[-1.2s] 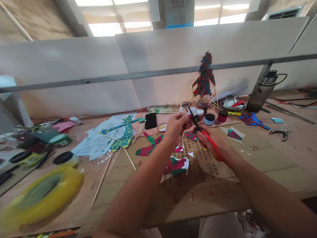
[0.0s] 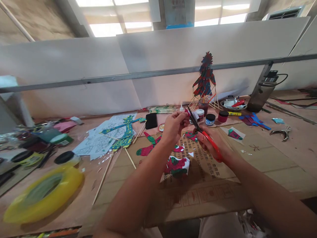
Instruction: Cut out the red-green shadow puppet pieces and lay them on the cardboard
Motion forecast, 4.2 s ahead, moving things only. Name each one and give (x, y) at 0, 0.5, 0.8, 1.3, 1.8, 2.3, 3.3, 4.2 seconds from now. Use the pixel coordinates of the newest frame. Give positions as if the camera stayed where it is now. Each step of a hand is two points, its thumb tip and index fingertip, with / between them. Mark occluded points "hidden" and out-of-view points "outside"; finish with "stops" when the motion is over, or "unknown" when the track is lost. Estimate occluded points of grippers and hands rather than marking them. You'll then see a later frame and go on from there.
red and yellow handled scissors: (200, 129) (200, 129) (199, 129) (199, 129) (199, 130) (199, 128) (200, 130) (217, 121)
small red puppet piece: (187, 114) (188, 114) (188, 114) (188, 114) (188, 115) (188, 116) (188, 118) (202, 125)
left hand: (189, 114)/(186, 117) (191, 114)/(186, 117) (192, 113)/(186, 117) (192, 113)/(186, 117) (191, 113)/(187, 117) (189, 118)/(184, 119) (189, 120)/(186, 121) (206, 124)/(199, 127)
right hand: (193, 132)/(191, 134) (193, 132)/(192, 134) (193, 132)/(192, 135) (193, 132)/(193, 135) (193, 133)/(195, 138) (193, 132)/(200, 138) (192, 135)/(200, 141) (202, 127)/(205, 120)

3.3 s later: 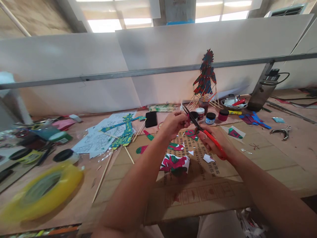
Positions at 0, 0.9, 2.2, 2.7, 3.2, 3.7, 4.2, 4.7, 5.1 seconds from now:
red and yellow handled scissors: (201, 128) (219, 119) (205, 125) (209, 132) (227, 143) (226, 149) stops
small red puppet piece: (189, 116) (203, 123) (194, 117) (184, 132) (175, 137) (175, 138) (170, 135) stops
left hand: (190, 119)/(186, 120) (206, 122)/(200, 126) (195, 118)/(191, 120) (186, 136)/(184, 136) (174, 139)/(171, 141) (175, 142)/(173, 143) (175, 139)/(173, 141) (172, 141)/(170, 142) (170, 140)/(169, 141)
right hand: (192, 133)/(201, 139) (203, 126)/(206, 119) (196, 127)/(197, 130) (197, 127)/(199, 125) (224, 144)/(223, 140) (191, 154)/(183, 147) (235, 168)/(227, 163) (224, 168)/(228, 175) (184, 142)/(176, 135)

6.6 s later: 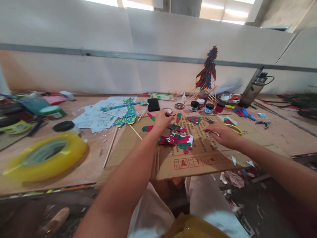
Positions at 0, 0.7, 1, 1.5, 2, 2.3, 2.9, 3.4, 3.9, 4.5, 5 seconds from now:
small red puppet piece: (169, 114) (173, 119) (172, 120) (172, 118) (176, 118) (173, 117) hidden hidden hidden hidden hidden
large red-green puppet piece: (180, 140) (180, 140) (180, 140) (180, 140) (180, 140) (180, 140) (180, 140) (183, 132) (192, 117) (177, 112) (174, 113)
left hand: (172, 119)/(172, 120) (175, 125)/(174, 126) (174, 125)/(174, 126) (175, 123)/(174, 125) (178, 123)/(180, 123) (177, 122)/(176, 123) (171, 117)/(172, 120) (176, 111)/(176, 119) (195, 119)/(191, 118) (179, 115)/(176, 113) (175, 114)/(172, 114)
right hand: (210, 133)/(201, 133) (210, 132)/(199, 135) (195, 134)/(180, 132) (199, 129)/(187, 123) (243, 154)/(243, 165) (220, 142)/(213, 143) (190, 128)/(187, 126) (191, 132)/(186, 128) (198, 120)/(196, 115) (224, 133)/(223, 130) (227, 129)/(225, 122)

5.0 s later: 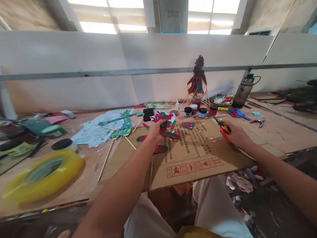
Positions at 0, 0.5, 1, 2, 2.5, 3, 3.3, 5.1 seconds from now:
red and yellow handled scissors: (223, 128) (186, 117) (183, 125) (182, 127) (194, 116) (188, 121) (185, 123) hidden
large red-green puppet piece: (164, 121) (156, 114) (155, 113) (153, 112) (178, 120) (178, 126) (175, 132) (161, 119)
left hand: (167, 121)/(164, 121) (162, 113)/(160, 114) (161, 113)/(158, 115) (159, 110)/(155, 113) (182, 121)/(177, 123) (172, 115)/(169, 114) (179, 126)/(174, 126) (163, 115)/(159, 116)
right hand: (220, 131)/(218, 124) (180, 121)/(177, 117) (180, 131)/(177, 130) (181, 134)/(176, 131) (185, 121)/(185, 114) unknown

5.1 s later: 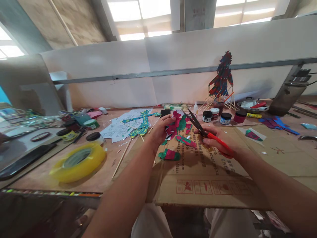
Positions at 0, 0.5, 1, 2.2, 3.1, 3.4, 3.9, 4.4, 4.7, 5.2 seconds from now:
red and yellow handled scissors: hidden (204, 133) (203, 134) (202, 135) hidden hidden (203, 137) stops
large red-green puppet piece: (176, 124) (177, 122) (177, 123) (177, 124) (181, 126) (181, 125) (182, 125) (183, 127) stops
left hand: (178, 120)/(175, 120) (178, 118)/(173, 118) (179, 119)/(173, 120) (178, 117)/(176, 119) (184, 120)/(177, 124) (183, 118)/(175, 124) (182, 119)/(176, 123) (182, 119)/(177, 123) (182, 118)/(177, 121) (186, 121)/(177, 125)

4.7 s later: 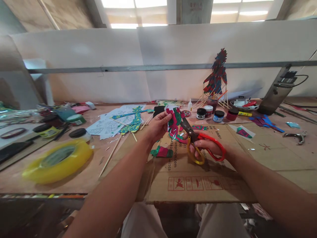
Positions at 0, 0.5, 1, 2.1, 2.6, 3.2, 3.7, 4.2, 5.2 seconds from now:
red and yellow handled scissors: (194, 136) (195, 134) (197, 133) (201, 132) stops
large red-green puppet piece: (176, 123) (177, 125) (182, 127) (189, 131) (188, 131) (189, 130) (188, 130) (188, 129) (184, 131)
left hand: (175, 115)/(171, 118) (179, 118)/(170, 122) (184, 120)/(176, 125) (190, 120)/(182, 128) (190, 120)/(182, 128) (190, 120)/(183, 128) (189, 120)/(182, 127) (189, 120)/(181, 126) (187, 122)/(179, 127)
right hand: (192, 147)/(185, 142) (190, 145)/(185, 137) (191, 141)/(192, 141) (195, 138)/(190, 137) (194, 138)/(191, 137) (194, 138)/(193, 139) (194, 138)/(195, 138) (194, 138)/(197, 140) (197, 139)/(200, 141)

